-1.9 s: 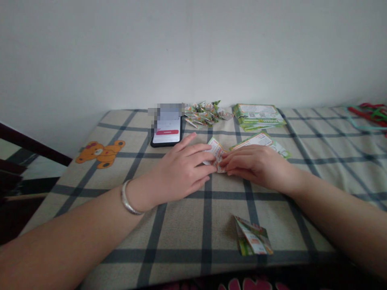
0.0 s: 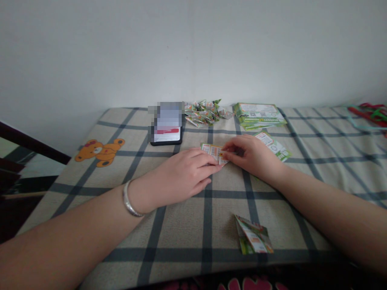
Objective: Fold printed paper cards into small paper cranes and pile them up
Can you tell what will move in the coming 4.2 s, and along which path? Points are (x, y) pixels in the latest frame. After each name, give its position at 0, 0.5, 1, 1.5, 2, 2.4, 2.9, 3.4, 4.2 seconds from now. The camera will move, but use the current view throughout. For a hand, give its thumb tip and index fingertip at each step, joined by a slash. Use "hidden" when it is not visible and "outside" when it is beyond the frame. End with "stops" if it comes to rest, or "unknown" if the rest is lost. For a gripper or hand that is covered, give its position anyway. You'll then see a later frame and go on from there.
right hand: (225, 154)/(226, 154) (229, 159)/(223, 157) (228, 159)/(225, 160) (228, 159)/(225, 160) (228, 160)/(226, 159) (229, 164)/(224, 163) (228, 167)/(227, 168) (230, 168)/(223, 165) (236, 160)/(236, 162)

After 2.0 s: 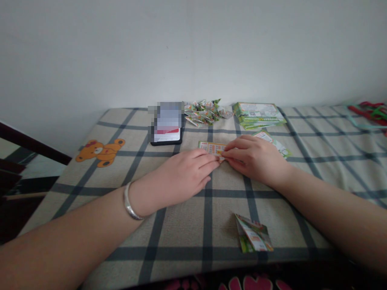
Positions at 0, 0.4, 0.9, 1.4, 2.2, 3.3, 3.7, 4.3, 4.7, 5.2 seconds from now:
left hand: (213, 177)/(220, 164) (213, 177)/(219, 163) (213, 178)/(219, 165) (212, 179)/(218, 168) (213, 179)/(218, 169) (208, 178)/(216, 169) (206, 177)/(214, 164) (208, 171)/(210, 166) (210, 169)/(206, 168) (208, 161)/(209, 161)
right hand: (228, 159)/(225, 159) (228, 164)/(223, 162) (228, 166)/(226, 167) (230, 168)/(223, 165) (236, 159)/(235, 161) (240, 153)/(240, 155) (238, 152)/(238, 155) (234, 157)/(234, 157) (227, 169)/(226, 166) (227, 164)/(226, 159)

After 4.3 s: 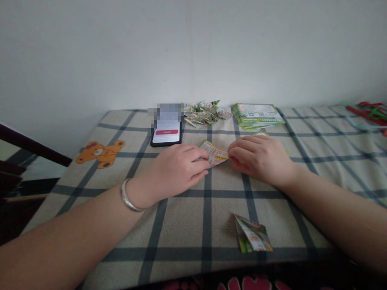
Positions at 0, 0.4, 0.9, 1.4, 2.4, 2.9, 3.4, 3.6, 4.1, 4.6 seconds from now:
left hand: (206, 171)/(209, 166) (209, 169)/(204, 169) (206, 162)/(207, 161) (204, 160)/(207, 154) (204, 159)/(200, 155) (201, 154)/(202, 136) (200, 156)/(206, 152) (206, 170)/(213, 167) (207, 176)/(220, 169) (208, 178)/(220, 168)
right hand: (232, 158)/(232, 158) (225, 169)/(224, 166) (225, 164)/(224, 160) (229, 157)/(224, 157) (231, 153)/(233, 150) (229, 153)/(226, 138) (229, 151)/(224, 147) (229, 151)/(223, 151) (231, 154)/(222, 152) (238, 160)/(229, 158)

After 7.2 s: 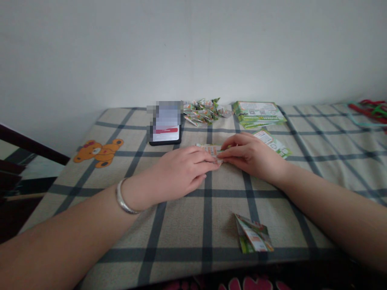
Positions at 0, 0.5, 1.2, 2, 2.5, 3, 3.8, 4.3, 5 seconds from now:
right hand: (224, 160)/(218, 158) (225, 157)/(223, 156) (225, 159)/(222, 158) (224, 157)/(220, 156) (225, 156)/(220, 155) (227, 163)/(224, 165) (234, 157)/(231, 158) (239, 153)/(236, 153) (235, 150)/(232, 148)

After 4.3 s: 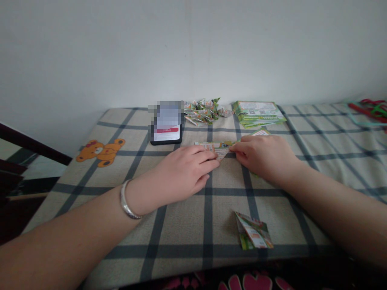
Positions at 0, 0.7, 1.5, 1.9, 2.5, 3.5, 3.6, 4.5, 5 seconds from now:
partly folded printed paper card: (216, 151) (216, 151) (216, 150) (215, 151) (215, 159) (211, 162) (211, 162) (212, 157) (211, 155)
left hand: (210, 175)/(221, 164) (204, 172)/(216, 167) (205, 173)/(218, 163) (205, 167)/(211, 160) (205, 165)/(212, 159) (205, 164)/(210, 164) (204, 165)/(209, 165) (206, 169)/(208, 168) (201, 163)/(205, 165)
right hand: (239, 152)/(236, 153) (235, 149)/(232, 148) (231, 152)/(221, 138) (233, 152)/(222, 149) (226, 160)/(217, 155) (220, 167)/(217, 163) (219, 167)/(218, 163) (221, 165)/(219, 163) (223, 166)/(219, 162)

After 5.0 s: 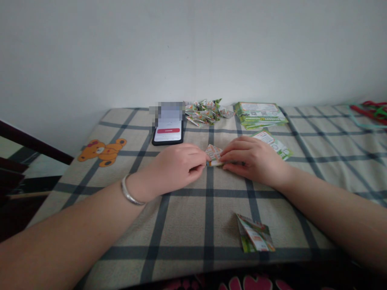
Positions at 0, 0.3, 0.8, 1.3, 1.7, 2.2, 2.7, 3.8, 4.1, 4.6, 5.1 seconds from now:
left hand: (203, 164)/(206, 167) (202, 164)/(206, 167) (204, 168)/(208, 168) (208, 167)/(207, 168) (208, 165)/(205, 167) (211, 163)/(206, 164) (211, 165)/(204, 165) (205, 161)/(208, 157) (206, 163)/(211, 161) (205, 162)/(213, 155) (208, 164)/(212, 159)
right hand: (225, 168)/(220, 163) (224, 169)/(222, 167) (224, 166)/(223, 168) (224, 167)/(223, 168) (221, 170)/(218, 162) (222, 161)/(219, 163) (222, 161)/(224, 164) (221, 158)/(222, 157) (220, 156)/(225, 156) (224, 158)/(225, 156) (224, 156)/(227, 158)

